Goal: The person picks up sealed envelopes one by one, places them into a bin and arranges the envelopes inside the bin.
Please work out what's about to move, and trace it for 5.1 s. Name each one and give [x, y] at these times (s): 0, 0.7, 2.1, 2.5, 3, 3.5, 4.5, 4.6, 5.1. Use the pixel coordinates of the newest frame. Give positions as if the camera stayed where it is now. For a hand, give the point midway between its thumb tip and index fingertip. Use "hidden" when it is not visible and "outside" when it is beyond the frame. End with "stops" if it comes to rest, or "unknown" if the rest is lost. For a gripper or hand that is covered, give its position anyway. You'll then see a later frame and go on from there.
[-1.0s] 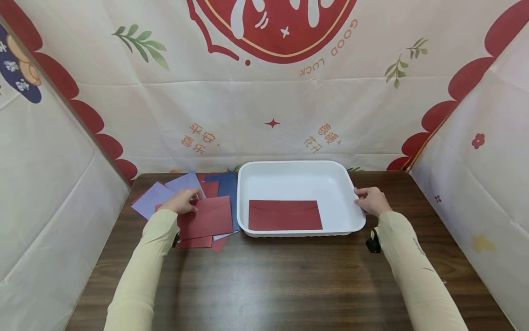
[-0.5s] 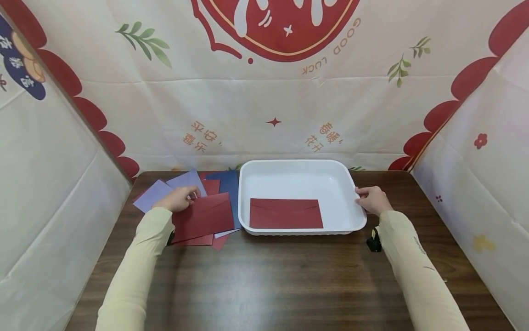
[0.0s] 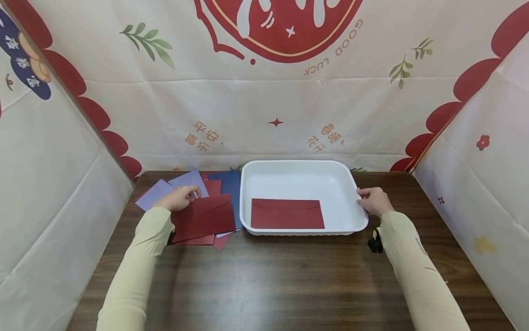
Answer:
red envelope: [204, 217] [198, 213] [231, 204] [245, 202] [263, 201] [277, 199] [291, 201] [291, 202] [290, 209]
left hand: [202, 198] [195, 193] [236, 183] [251, 181] [270, 180] [284, 179] [299, 180] [299, 181] [297, 189]

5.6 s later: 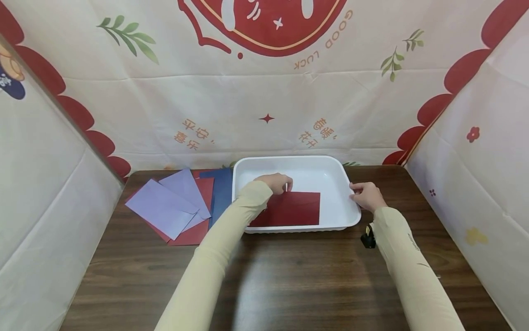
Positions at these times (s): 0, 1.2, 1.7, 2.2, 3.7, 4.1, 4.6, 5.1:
left hand: [291, 190] [291, 192] [292, 193] [291, 196] [271, 188] [238, 186] [194, 200] [182, 211]

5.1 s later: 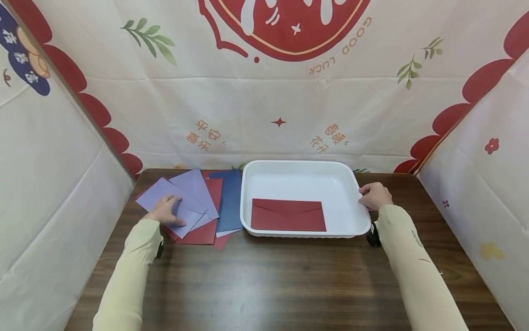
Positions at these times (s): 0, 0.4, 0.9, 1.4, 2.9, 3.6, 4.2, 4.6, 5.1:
lavender envelope: [171, 207] [173, 210] [184, 214] [189, 216] [203, 221] stops
left hand: [191, 210] [194, 213] [207, 216] [211, 217] [213, 209] [212, 211] [211, 212] [210, 210] [206, 203]

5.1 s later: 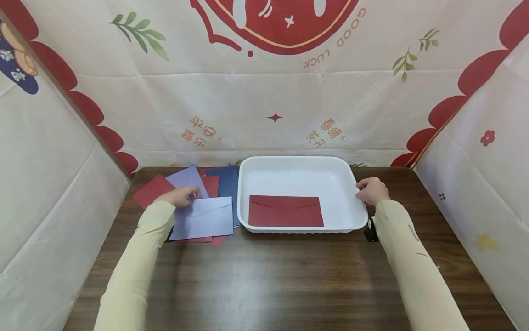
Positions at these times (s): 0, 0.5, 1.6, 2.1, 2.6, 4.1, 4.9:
lavender envelope: [201, 218] [198, 216] [194, 204] [214, 196] [244, 194] [291, 197] [288, 207]
left hand: [202, 201] [199, 198] [192, 185] [211, 176] [244, 174] [294, 177] [290, 188]

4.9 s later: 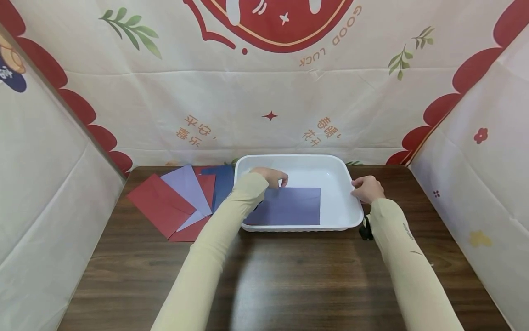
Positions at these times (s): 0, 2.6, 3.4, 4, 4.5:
left hand: [286, 187] [288, 193] [281, 193] [262, 187] [225, 189]

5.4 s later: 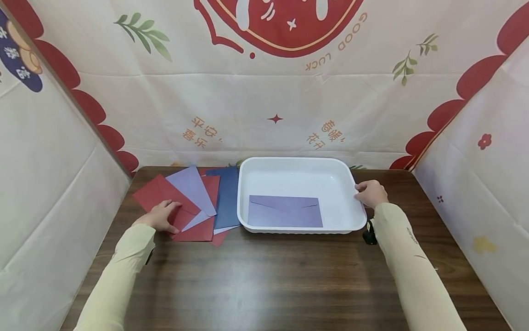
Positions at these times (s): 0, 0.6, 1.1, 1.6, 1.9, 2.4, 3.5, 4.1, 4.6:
red envelope: [167, 204] [174, 209] [181, 214] [184, 215] [187, 219] [193, 222] [198, 222] stops
left hand: [189, 218] [201, 220] [211, 220] [203, 219] [209, 222] [215, 225] [210, 213] stops

